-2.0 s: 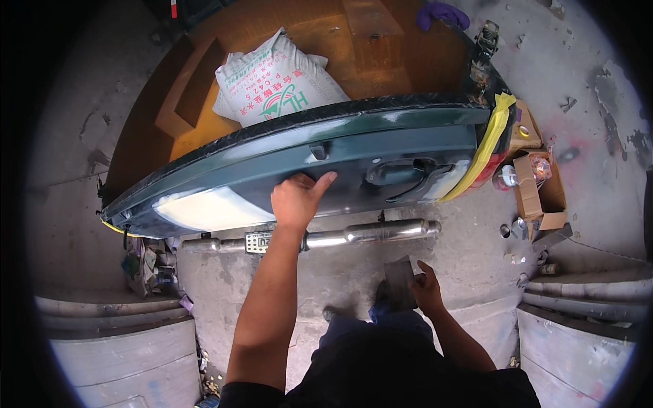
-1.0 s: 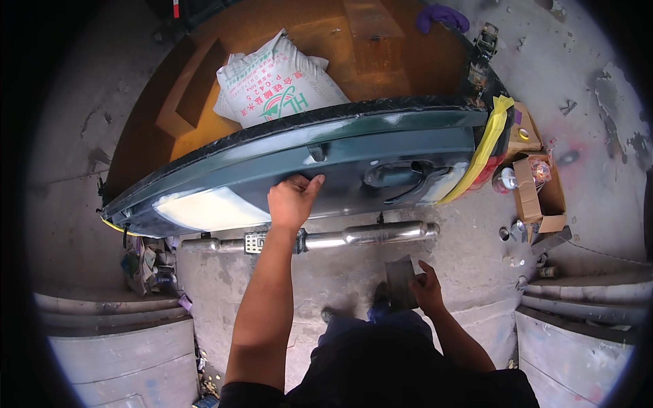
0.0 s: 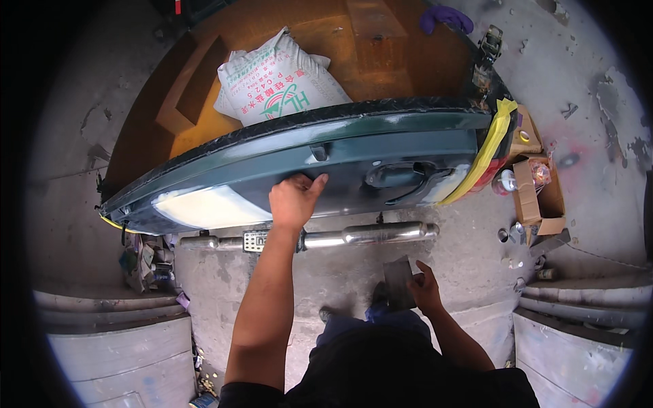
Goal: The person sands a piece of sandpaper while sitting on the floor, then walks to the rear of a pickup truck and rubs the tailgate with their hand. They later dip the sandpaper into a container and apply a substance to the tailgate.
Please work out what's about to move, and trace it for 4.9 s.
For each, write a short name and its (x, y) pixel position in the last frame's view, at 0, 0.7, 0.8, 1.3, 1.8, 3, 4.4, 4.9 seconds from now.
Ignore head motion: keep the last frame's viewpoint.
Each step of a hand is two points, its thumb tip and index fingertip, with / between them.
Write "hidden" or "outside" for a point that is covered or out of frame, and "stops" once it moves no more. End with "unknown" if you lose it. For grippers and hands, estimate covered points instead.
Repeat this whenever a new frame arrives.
wide metal putty scraper: (399, 284) (401, 282) (401, 282) (403, 283) (406, 287) (309, 304) (174, 312) (159, 316)
left hand: (326, 178)/(310, 190) (327, 176)/(308, 190) (326, 178)/(308, 193) (326, 180)/(308, 192) (329, 176)/(306, 191) (292, 348)/(292, 346) (109, 390)/(106, 380) (98, 378)/(99, 373)

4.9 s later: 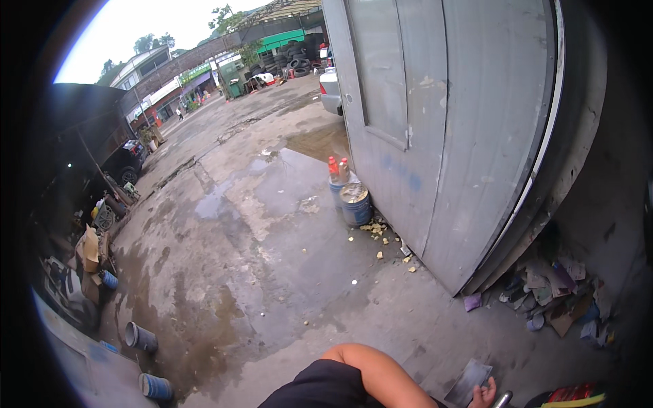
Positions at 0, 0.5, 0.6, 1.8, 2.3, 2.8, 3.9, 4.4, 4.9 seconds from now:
wide metal putty scraper: (468, 384) (494, 356) (508, 357) (519, 338) (521, 337) (520, 336) (520, 336) (531, 327) (551, 310)
left hand: outside outside outside (557, 329)/(556, 340) (559, 328)/(560, 337) (564, 325)/(564, 334) (565, 310)/(557, 318) (537, 258)/(543, 274) (551, 308)/(551, 311)
right hand: (475, 388)/(488, 379) (501, 359)/(511, 351) (513, 358)/(522, 350) (525, 342)/(534, 335) (526, 340)/(536, 334) (525, 341)/(533, 336) (525, 340)/(534, 336) (537, 332)/(546, 331) (560, 325)/(569, 323)

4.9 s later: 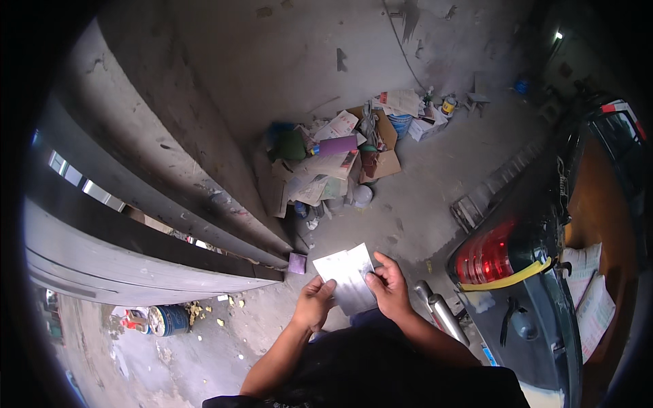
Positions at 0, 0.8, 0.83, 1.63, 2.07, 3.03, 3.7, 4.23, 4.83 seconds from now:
wide metal putty scraper: (335, 277) (330, 220) (329, 217) (332, 236) (349, 244) (341, 219) (341, 220) (343, 223) (358, 222)
narrow metal putty scraper: (361, 273) (390, 241) (393, 236) (375, 236) (368, 233) (347, 213) hidden hidden (374, 207)
round metal can lid: (363, 194) (363, 194) (363, 194) (363, 194) (363, 194) (364, 193) (369, 204) (377, 189) (377, 189)
left hand: (331, 281)/(338, 274) (331, 219)/(326, 211) (330, 218)/(326, 209) (334, 219)/(339, 237) (357, 229)/(357, 232) (344, 211)/(342, 212) (343, 211)/(341, 211) (345, 212)/(343, 213) (362, 215)/(363, 218)
right hand: (365, 277)/(375, 253) (399, 246)/(410, 219) (400, 242)/(413, 216) (383, 232)/(393, 222) (374, 231)/(381, 223) (354, 205)/(358, 190) (365, 209)/(373, 196) (394, 198)/(392, 200) (379, 207)/(379, 204)

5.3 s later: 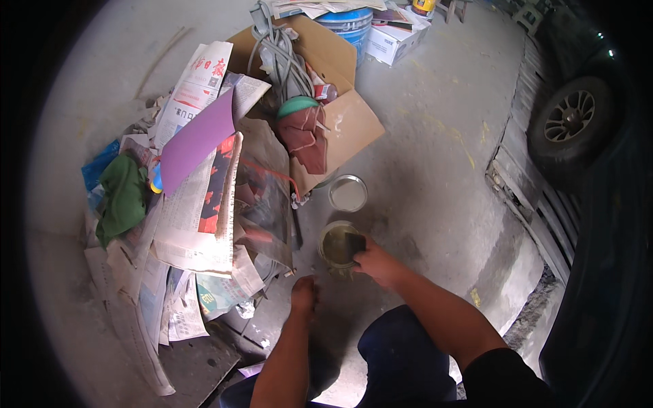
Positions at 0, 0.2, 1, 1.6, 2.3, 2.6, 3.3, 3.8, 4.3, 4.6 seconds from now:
wide metal putty scraper: (313, 308) (311, 310) (328, 284) (325, 285) (320, 288) (315, 284) (326, 296) (319, 292) (318, 304) (320, 306)
narrow metal putty scraper: (354, 246) (350, 242) (335, 241) (333, 244) (332, 252) (336, 257) (337, 263) (340, 268) (365, 255) (382, 247)
small can of yellow putty: (339, 244) (339, 244) (342, 241) (342, 243) (343, 246) (346, 253) (346, 256) (348, 261) (349, 266) (349, 266)
left hand: (312, 277)/(318, 278) (312, 279)/(315, 279) (325, 263)/(316, 251) (324, 262)/(317, 249) (327, 263)/(319, 250) (324, 263)/(322, 249) (331, 277)/(319, 259) (326, 275)/(322, 254) (321, 285)/(317, 278) (324, 285)/(321, 281)
right hand: (352, 259)/(350, 243) (340, 258)/(339, 240) (337, 250)/(349, 230) (334, 246)/(334, 234) (342, 256)/(330, 246) (348, 260)/(335, 252) (349, 267)/(339, 262) (354, 268)/(345, 267) (380, 261)/(358, 248) (401, 258)/(388, 228)

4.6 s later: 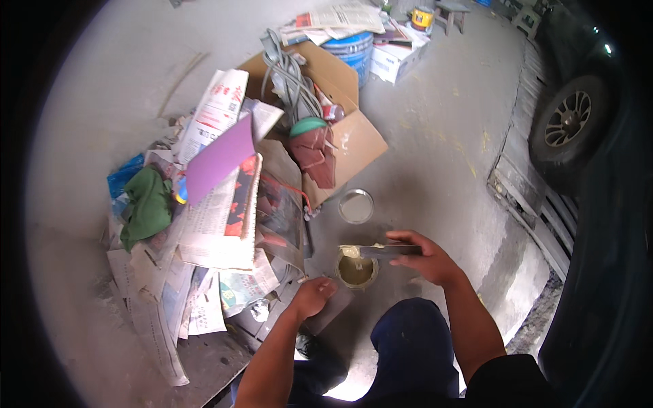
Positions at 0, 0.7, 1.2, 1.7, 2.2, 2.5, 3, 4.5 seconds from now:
wide metal putty scraper: (330, 308) (314, 311) (306, 290) (303, 259) (273, 269) (280, 265) (281, 273) (276, 262)
narrow metal putty scraper: (383, 251) (356, 299) (366, 272) (364, 262) (388, 208) (388, 238) (352, 263) (328, 262)
left hand: (333, 288)/(331, 285) (306, 303)/(305, 270) (297, 287)/(295, 262) (297, 280)/(294, 259) (260, 270)/(249, 249) (263, 266)/(248, 243) (276, 280)/(256, 259) (256, 261)/(243, 248)
right hand: (400, 260)/(388, 235) (377, 312)/(371, 294) (378, 287)/(364, 267) (379, 264)/(351, 233) (406, 217)/(415, 178) (405, 224)/(396, 189) (354, 257)/(353, 225) (348, 291)/(383, 226)

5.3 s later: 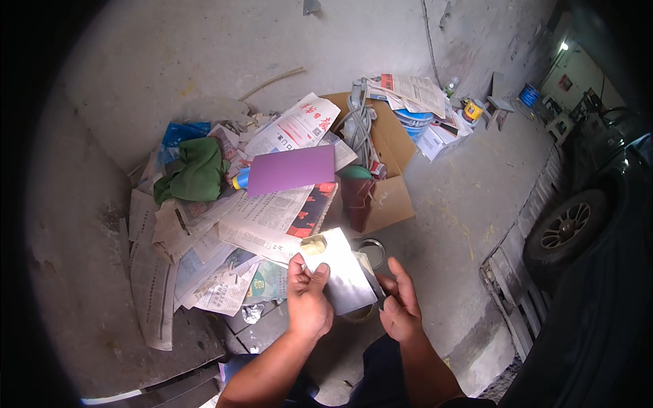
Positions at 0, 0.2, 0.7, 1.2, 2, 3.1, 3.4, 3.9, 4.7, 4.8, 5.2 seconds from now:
wide metal putty scraper: (337, 271) (334, 271) (341, 274) (339, 273) (352, 284) (332, 264) (355, 272) (373, 286) (390, 291) (405, 299) (386, 296)
narrow metal putty scraper: (372, 279) (373, 277) (376, 289) (376, 294) (426, 292) (401, 287) (389, 293) (425, 324) (415, 319) (427, 312) (441, 306)
left hand: (325, 264)/(315, 249) (323, 266)/(312, 248) (331, 275)/(320, 253) (336, 280)/(327, 258) (342, 275)/(337, 256) (325, 271)/(312, 247) (345, 281)/(339, 257) (366, 284)/(359, 260) (385, 294)/(381, 271) (395, 302)/(395, 282) (381, 293)/(379, 276)
right hand: (390, 303)/(392, 259) (388, 299)/(392, 257) (374, 301)/(386, 258) (388, 293)/(391, 257) (418, 273)/(392, 252) (410, 283)/(421, 255) (397, 296)/(419, 260) (417, 322)/(425, 297) (427, 325)/(444, 292) (441, 316)/(462, 290) (446, 315)/(473, 291)

